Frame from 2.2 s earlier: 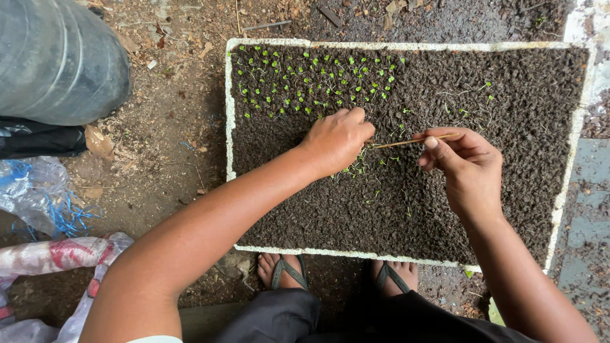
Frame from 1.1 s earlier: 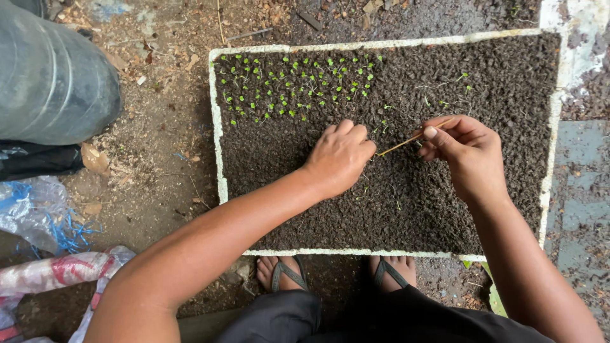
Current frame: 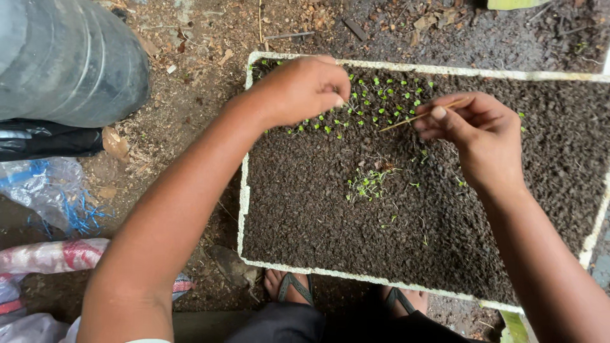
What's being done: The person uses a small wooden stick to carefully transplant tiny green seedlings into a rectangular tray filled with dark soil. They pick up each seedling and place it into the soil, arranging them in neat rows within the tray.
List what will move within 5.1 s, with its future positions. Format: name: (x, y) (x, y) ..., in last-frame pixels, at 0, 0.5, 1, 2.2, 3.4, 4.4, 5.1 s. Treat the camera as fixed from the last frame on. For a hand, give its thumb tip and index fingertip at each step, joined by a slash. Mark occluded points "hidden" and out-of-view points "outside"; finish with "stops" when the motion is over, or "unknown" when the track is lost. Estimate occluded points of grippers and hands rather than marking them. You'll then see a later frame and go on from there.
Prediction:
thin wooden stick: (419, 116) (389, 106) (387, 105) (482, 141) (467, 138) (409, 111) (399, 119)
left hand: (340, 102)/(341, 106) (351, 124)/(351, 130) (352, 122)/(354, 128) (396, 139)/(393, 141) (370, 125)/(370, 131) (362, 122)/(365, 129) (363, 104)/(362, 114)
right hand: (432, 114)/(430, 109) (396, 101)/(395, 96) (393, 99)/(392, 95) (497, 146)/(499, 135) (484, 140)/(483, 133) (419, 107)/(417, 104) (406, 116)/(402, 113)

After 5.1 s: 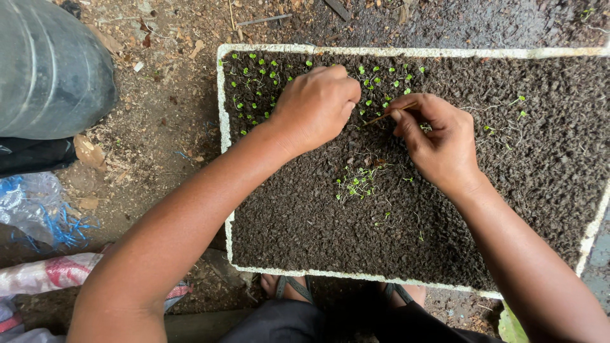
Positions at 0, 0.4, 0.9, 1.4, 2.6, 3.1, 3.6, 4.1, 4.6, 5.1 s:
thin wooden stick: (389, 114) (464, 112) (469, 151) (472, 146) (420, 108) (412, 111) (432, 115) (502, 123) (512, 123) (511, 121)
left hand: (349, 98)/(349, 109) (385, 123)/(377, 127) (406, 155)/(397, 152) (383, 131)/(374, 142) (372, 117)/(367, 116) (375, 100)/(371, 107) (387, 100)/(383, 105) (415, 136)/(404, 128) (415, 116)/(412, 125) (420, 130)/(411, 124)
right hand: (396, 111)/(392, 109) (481, 112)/(484, 110) (482, 154)/(479, 145) (487, 146)/(487, 139) (428, 104)/(427, 99) (417, 111)/(415, 107) (446, 111)/(449, 112) (528, 118)/(528, 113) (536, 118)/(535, 115) (536, 116)/(535, 113)

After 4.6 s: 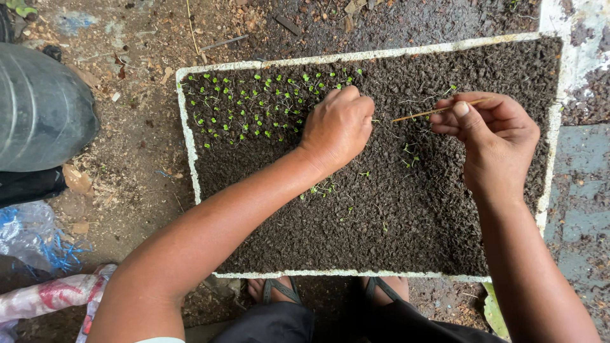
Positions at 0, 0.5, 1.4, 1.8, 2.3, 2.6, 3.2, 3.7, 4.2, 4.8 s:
thin wooden stick: (438, 111) (437, 110) (375, 103) (369, 103) (366, 103) (358, 113) (403, 109) (439, 120) (442, 122) (376, 118)
left hand: (364, 114)/(362, 123) (373, 127)/(362, 123) (328, 116)/(325, 125) (324, 107)/(331, 112) (330, 111)/(331, 113) (326, 99)/(327, 107) (343, 132)/(341, 134) (361, 135)/(355, 148) (330, 101)/(322, 111) (321, 122)/(319, 136)
right hand: (457, 104)/(456, 102) (456, 102)/(456, 100) (385, 98)/(384, 93) (376, 101)/(373, 95) (372, 101)/(369, 98) (366, 111)/(359, 108) (426, 102)/(427, 98) (464, 112)/(464, 109) (466, 115)/(466, 111) (387, 116)/(386, 111)

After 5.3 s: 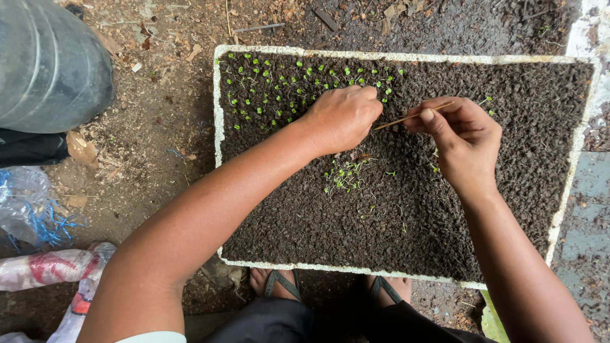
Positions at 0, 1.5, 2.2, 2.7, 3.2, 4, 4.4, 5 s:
thin wooden stick: (413, 116) (405, 120) (489, 120) (491, 147) (484, 148) (479, 147) (396, 123) (250, 102)
tiny green seedling: hidden hidden hidden hidden hidden (285, 133) (213, 133) hidden
left hand: (364, 111)/(364, 121) (357, 80)/(353, 86) (399, 111)/(393, 117) (422, 156)/(415, 152) (423, 151)/(426, 153) (277, 131)/(279, 131) (206, 132)/(212, 130) (238, 130)/(234, 135)
right hand: (421, 114)/(419, 112) (411, 120)/(407, 117) (498, 115)/(501, 113) (508, 147)/(509, 141) (496, 145)/(498, 138) (514, 146)/(509, 133) (419, 108)/(406, 98) (255, 92)/(253, 91)

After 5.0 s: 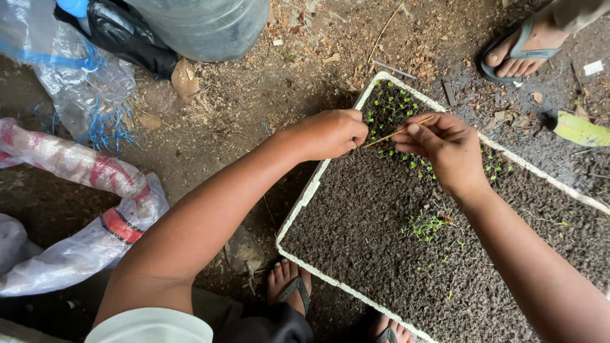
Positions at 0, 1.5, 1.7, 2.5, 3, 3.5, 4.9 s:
thin wooden stick: (398, 131) (382, 135) (430, 142) outside outside outside (406, 137)
left hand: (354, 144)/(350, 146) (367, 121)/(354, 127) (392, 138)/(371, 137) (536, 202)/(533, 207) (548, 208)/(550, 217) (555, 206)/(552, 212) (367, 138)/(362, 145)
right hand: (411, 127)/(407, 125) (384, 133)/(384, 130) (436, 135)/(438, 133) outside outside outside (413, 133)/(412, 130)

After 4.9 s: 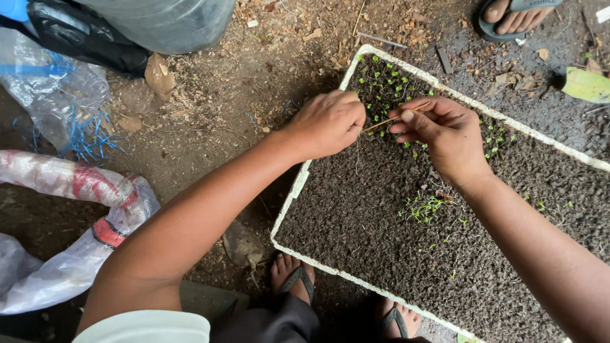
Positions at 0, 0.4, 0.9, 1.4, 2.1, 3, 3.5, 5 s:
thin wooden stick: (396, 117) (395, 120) (392, 122) (384, 128) outside outside (600, 222) (407, 126)
left hand: (357, 121)/(351, 129) (350, 114)/(344, 125) (352, 117)/(346, 127) (354, 96)/(351, 99) (481, 177)/(483, 180) (518, 186)/(515, 195) (502, 145)/(508, 149) (371, 126)/(361, 131)
right hand: (403, 112)/(402, 108) (405, 113)/(403, 111) (399, 117)/(396, 115) (389, 130)/(386, 126) outside outside outside (416, 120)/(413, 118)

